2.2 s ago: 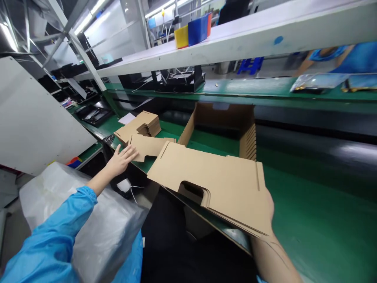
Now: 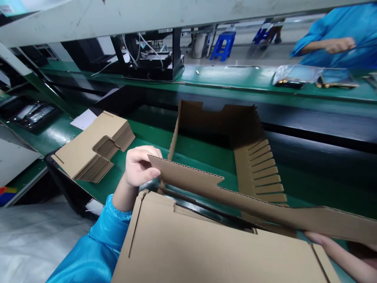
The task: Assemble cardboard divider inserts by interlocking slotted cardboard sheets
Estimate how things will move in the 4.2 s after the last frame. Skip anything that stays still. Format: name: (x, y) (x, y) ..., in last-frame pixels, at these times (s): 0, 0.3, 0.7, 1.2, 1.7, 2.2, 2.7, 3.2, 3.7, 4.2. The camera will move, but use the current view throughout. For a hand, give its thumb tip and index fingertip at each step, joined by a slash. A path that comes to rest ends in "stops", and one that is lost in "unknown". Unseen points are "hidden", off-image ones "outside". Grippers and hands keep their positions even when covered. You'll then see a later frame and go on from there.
stack of slotted cardboard sheets: (221, 255) (221, 255) (221, 255) (221, 255) (221, 255) (221, 255) (224, 272) (232, 279) stops
slotted cardboard sheet: (247, 200) (238, 204) (236, 209) (224, 208) (222, 201) (248, 216) stops
slotted cardboard sheet: hidden hidden hidden hidden hidden hidden (244, 277) (251, 251) (272, 194) (255, 191)
left hand: (160, 174)/(158, 171) (157, 174)/(158, 166) (157, 180)/(157, 175) (168, 186)/(161, 183) (172, 177)/(165, 175) (143, 215)/(171, 186) (148, 216)/(170, 199) (168, 175)/(166, 172) (172, 174)/(168, 166) (169, 168)/(167, 158)

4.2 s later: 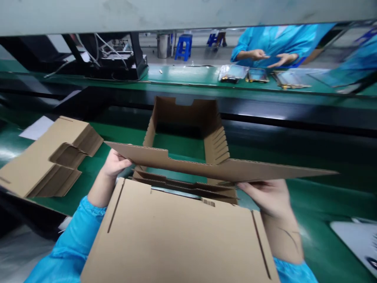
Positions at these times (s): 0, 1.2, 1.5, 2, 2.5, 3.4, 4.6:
interlocked cardboard divider frame: (186, 140) (186, 140) (186, 140) (188, 148) (185, 146) (192, 139) (192, 139)
slotted cardboard sheet: (197, 167) (190, 172) (188, 176) stops
left hand: (131, 163)/(132, 154) (141, 167)/(134, 165) (144, 170)/(135, 168) (97, 191)/(129, 166) (110, 205)/(133, 176) (131, 186)/(131, 173) (132, 171)/(141, 157)
right hand: (234, 182)/(238, 178) (236, 181)/(240, 181) (228, 183)/(231, 186) (260, 189)/(242, 177) unknown

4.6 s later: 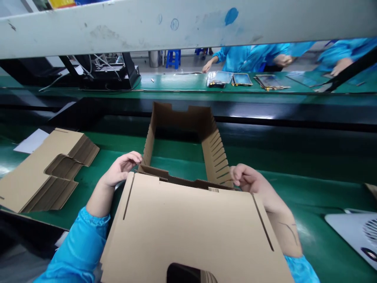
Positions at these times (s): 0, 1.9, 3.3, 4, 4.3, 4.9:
slotted cardboard sheet: (191, 228) (191, 212) (202, 187) (192, 159) (187, 167) (182, 168)
left hand: (127, 177)/(136, 163) (130, 172)/(138, 157) (134, 168)/(134, 168) (138, 161)/(136, 161) stops
right hand: (228, 195)/(239, 182) (254, 187)/(235, 166) (237, 181)/(239, 182) (227, 174)/(234, 174) (226, 174)/(231, 175) (223, 177)/(228, 179)

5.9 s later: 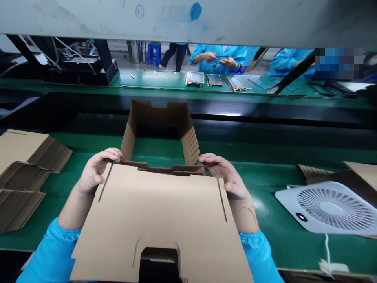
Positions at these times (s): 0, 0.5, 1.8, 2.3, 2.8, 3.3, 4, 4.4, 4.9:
slotted cardboard sheet: (160, 216) (154, 192) (171, 150) (169, 158) (164, 158) (162, 162) hidden hidden (162, 171)
slotted cardboard sheet: hidden hidden hidden hidden hidden (162, 213) (169, 198) (172, 193) (178, 142)
left hand: (97, 182)/(116, 160) (111, 158)/(110, 155) (116, 154)/(117, 156) (120, 157)/(117, 158) (119, 156)/(116, 157) (123, 161)/(122, 157) (107, 160)/(115, 158) (109, 162)/(115, 162) (116, 157)/(115, 159)
right hand: (227, 188)/(206, 162) (210, 164)/(209, 160) (200, 162)/(204, 159) (201, 163)/(203, 163) (203, 164)/(201, 164) (195, 167)/(195, 165) (209, 163)/(207, 161) (208, 168)/(207, 169) (204, 165)/(210, 163)

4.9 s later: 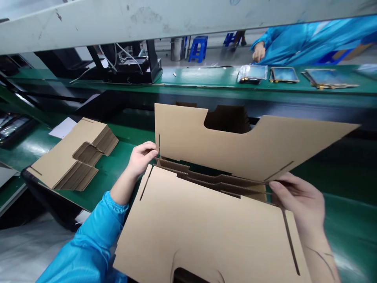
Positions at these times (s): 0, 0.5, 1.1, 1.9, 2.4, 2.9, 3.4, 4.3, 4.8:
slotted cardboard sheet: (227, 147) (216, 156) (209, 160) (207, 163) (209, 165) (209, 167) (204, 169) hidden hidden
slotted cardboard sheet: hidden hidden hidden hidden hidden hidden (205, 231) (209, 197) (215, 190)
left hand: (159, 152)/(156, 153) (160, 153)/(156, 153) (159, 151)/(154, 153) (163, 156)/(157, 156) (159, 156)/(156, 156) (159, 157)/(156, 158) (160, 163)/(159, 161) (154, 149)/(156, 151) (158, 153)/(156, 151)
right hand: (263, 182)/(271, 182) (263, 180)/(268, 178) (269, 177)/(268, 181) (254, 179)/(255, 180) (252, 176)/(256, 179) (254, 176)/(257, 177) (246, 181)/(248, 181) (271, 176)/(273, 177) (266, 178)/(265, 178)

